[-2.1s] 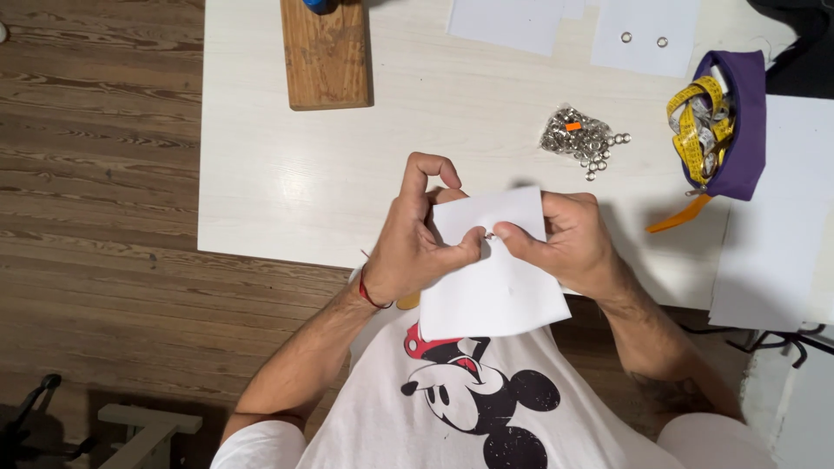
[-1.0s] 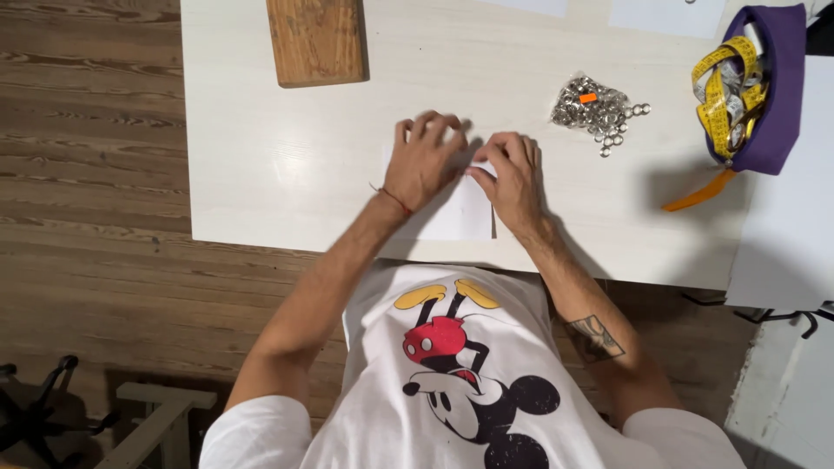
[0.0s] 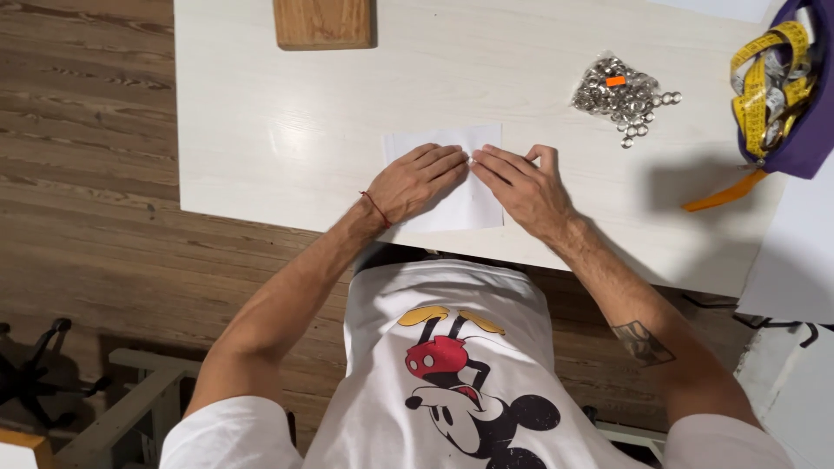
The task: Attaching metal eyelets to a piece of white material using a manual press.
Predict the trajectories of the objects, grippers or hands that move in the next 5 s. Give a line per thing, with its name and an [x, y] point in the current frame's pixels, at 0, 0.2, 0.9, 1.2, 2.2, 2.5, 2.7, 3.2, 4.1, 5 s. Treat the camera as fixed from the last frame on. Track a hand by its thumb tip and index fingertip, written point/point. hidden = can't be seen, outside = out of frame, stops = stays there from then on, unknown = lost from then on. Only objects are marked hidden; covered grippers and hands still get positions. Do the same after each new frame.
metal eyelet: hidden hidden hidden hidden hidden hidden hidden hidden [598, 178] [526, 228]
left hand: [456, 181]/[468, 167] [454, 182]/[468, 169] [449, 183]/[466, 167] [452, 180]/[467, 166] [454, 181]/[468, 168] [458, 183]/[469, 170] [455, 183]/[471, 168] [455, 179]/[472, 161] [466, 233]/[460, 225] [452, 207]/[452, 187]
right hand: [488, 173]/[474, 165] [488, 172]/[474, 166] [490, 169]/[474, 165] [491, 170]/[473, 163] [490, 177]/[473, 166] [491, 177]/[475, 169] [490, 174]/[473, 163] [513, 166]/[499, 153] [597, 181]/[616, 164] [532, 229]/[535, 216]

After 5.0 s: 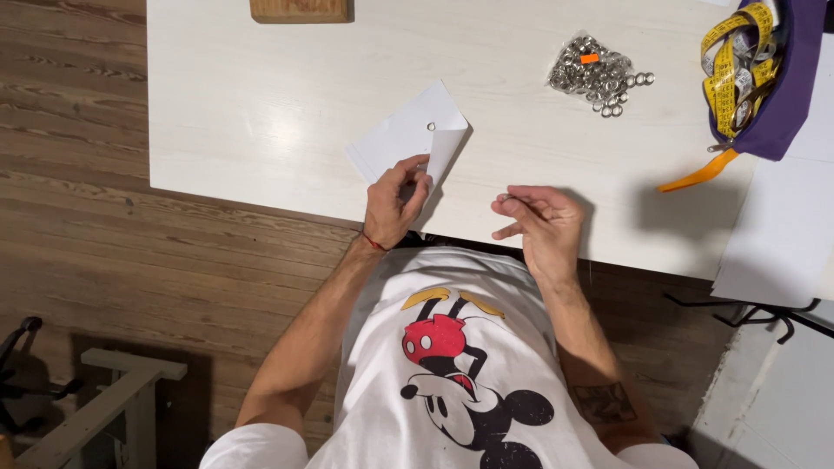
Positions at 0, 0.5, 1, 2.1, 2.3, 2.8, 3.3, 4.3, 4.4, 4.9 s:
white fabric piece: [409, 146] [408, 142] [405, 141] [423, 139] [429, 136] [425, 135] stops
metal eyelet: [431, 126] [431, 125] hidden [453, 117] stops
metal eyelet: [502, 198] [453, 171] [439, 158] hidden hidden [460, 151] stops
left hand: [428, 179]/[428, 158] [420, 177]/[423, 153] [409, 179]/[413, 152] [453, 192]/[470, 161] [453, 192]/[470, 162] [455, 183]/[460, 161] [457, 185]/[462, 162] [454, 178]/[455, 157] [452, 175]/[454, 156] [447, 184]/[457, 157]
right hand: [508, 199]/[511, 186] [455, 172]/[455, 165] [443, 154]/[443, 150] [466, 155]/[480, 142] [475, 156]/[490, 129] [476, 166]/[465, 150] [485, 173]/[465, 153] [490, 168]/[475, 154] stops

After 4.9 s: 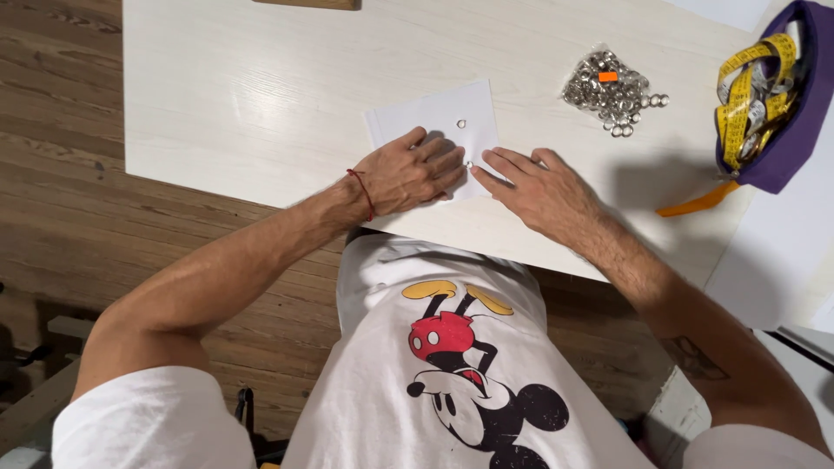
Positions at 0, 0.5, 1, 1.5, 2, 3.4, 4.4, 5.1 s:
white fabric piece: [433, 139] [436, 138] [438, 138] [439, 142] [443, 133] [442, 136] [456, 135] [456, 135]
thin metal ring: hidden hidden hidden hidden hidden [508, 181] [586, 147] [580, 164]
left hand: [450, 198]/[463, 170] [452, 198]/[463, 169] [461, 201]/[469, 167] [449, 206]/[458, 170] [450, 198]/[459, 169] [479, 177]/[474, 166] [468, 167]/[475, 154] [580, 103]/[615, 95]
right hand: [495, 191]/[480, 171] [501, 185]/[480, 169] [499, 180]/[479, 170] [504, 182]/[482, 171] [508, 181]/[488, 170] [514, 185]/[513, 176] [593, 148]/[598, 147] [643, 120]/[646, 104]

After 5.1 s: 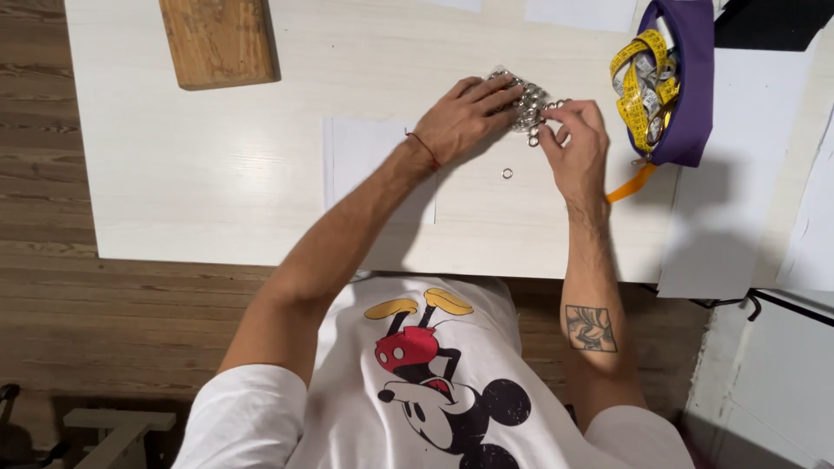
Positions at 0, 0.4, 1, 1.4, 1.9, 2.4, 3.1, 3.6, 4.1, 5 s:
plastic bag of eyelets: [516, 100] [493, 85] stops
metal eyelet washer: hidden hidden [525, 116] [462, 163] [409, 185] [405, 154] [408, 156] stops
metal eyelet washer: hidden hidden [525, 116] [461, 163] [445, 181] [453, 179] [453, 178] [456, 178] stops
left hand: [491, 121]/[518, 108] [456, 91]/[471, 77] [368, 177]/[366, 171] [406, 202]/[400, 176] [407, 182]/[407, 168] [402, 157]/[399, 153] [404, 161]/[406, 151] [415, 166]/[409, 155] stops
right hand: [545, 125]/[543, 112] [548, 135]/[549, 112] [521, 121]/[530, 113] [466, 165]/[470, 153] [451, 185]/[457, 179] [456, 184]/[458, 182] [454, 179]/[460, 179] [457, 177]/[462, 177] stops

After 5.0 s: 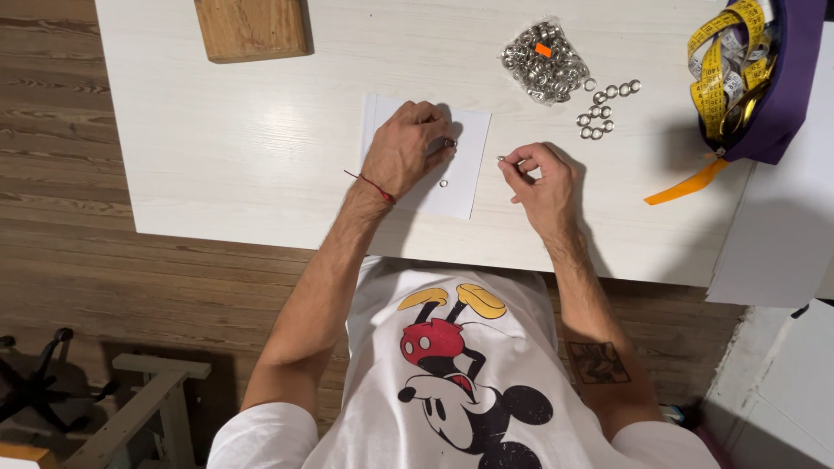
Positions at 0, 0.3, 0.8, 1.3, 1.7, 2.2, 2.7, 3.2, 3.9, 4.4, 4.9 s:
white fabric piece: [424, 156] [421, 155] [415, 140] [420, 144] [422, 153] [411, 147] stops
metal eyelet washer: [450, 143] [447, 146] [448, 145] [450, 145] [451, 145] [448, 141] [445, 141] [427, 135] stops
metal eyelet washer: [502, 159] [501, 159] [501, 157] [502, 156] [505, 156] [511, 147] [514, 143] [514, 146] [514, 144] [456, 160] [439, 164]
left hand: [448, 151]/[447, 142] [445, 151]/[446, 143] [441, 147]/[451, 125] [445, 149]/[450, 141] [443, 149]/[446, 141] [448, 150]/[438, 141] [434, 153]/[433, 142] [385, 171]/[381, 172] [368, 198]/[363, 197] [397, 200]/[393, 196] [412, 191]/[410, 180]
right hand: [502, 162]/[509, 160] [504, 162]/[509, 160] [503, 162]/[511, 159] [503, 160]/[510, 157] [508, 157]/[513, 152] [519, 146]/[516, 142] [521, 154]/[524, 130] [517, 154]/[517, 143] [517, 151]/[520, 144] [461, 163]/[458, 160] [439, 163]/[442, 162]

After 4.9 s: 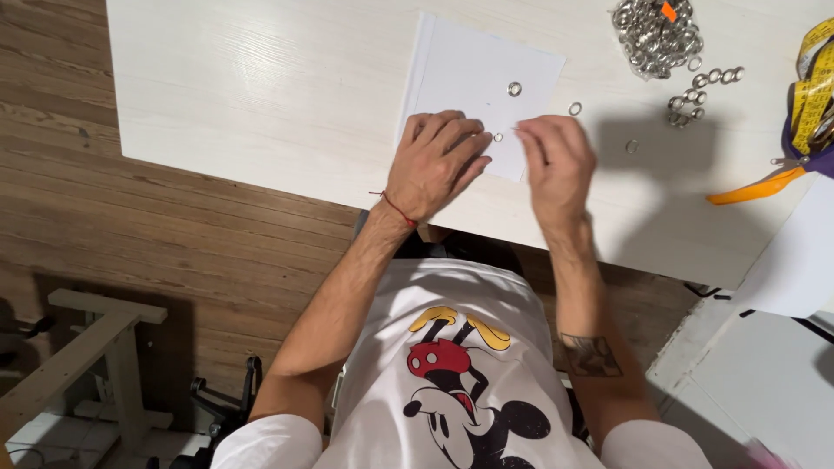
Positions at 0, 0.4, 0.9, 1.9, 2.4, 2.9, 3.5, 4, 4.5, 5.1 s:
metal eyelet washer: [516, 128] [499, 131] [502, 133] [504, 133] stops
left hand: [491, 155]/[487, 141] [492, 152]/[492, 134] [492, 150]/[495, 138] [488, 156]/[502, 143] [486, 159]/[496, 149] [490, 159]/[493, 152] [491, 158]/[503, 150] stops
right hand: [519, 126]/[521, 126] [498, 133]/[497, 137] [503, 141]/[500, 145] [513, 160]/[505, 148] [514, 152]/[512, 134] [507, 139]/[510, 134] [515, 134]/[511, 129] [514, 145]/[510, 130] stops

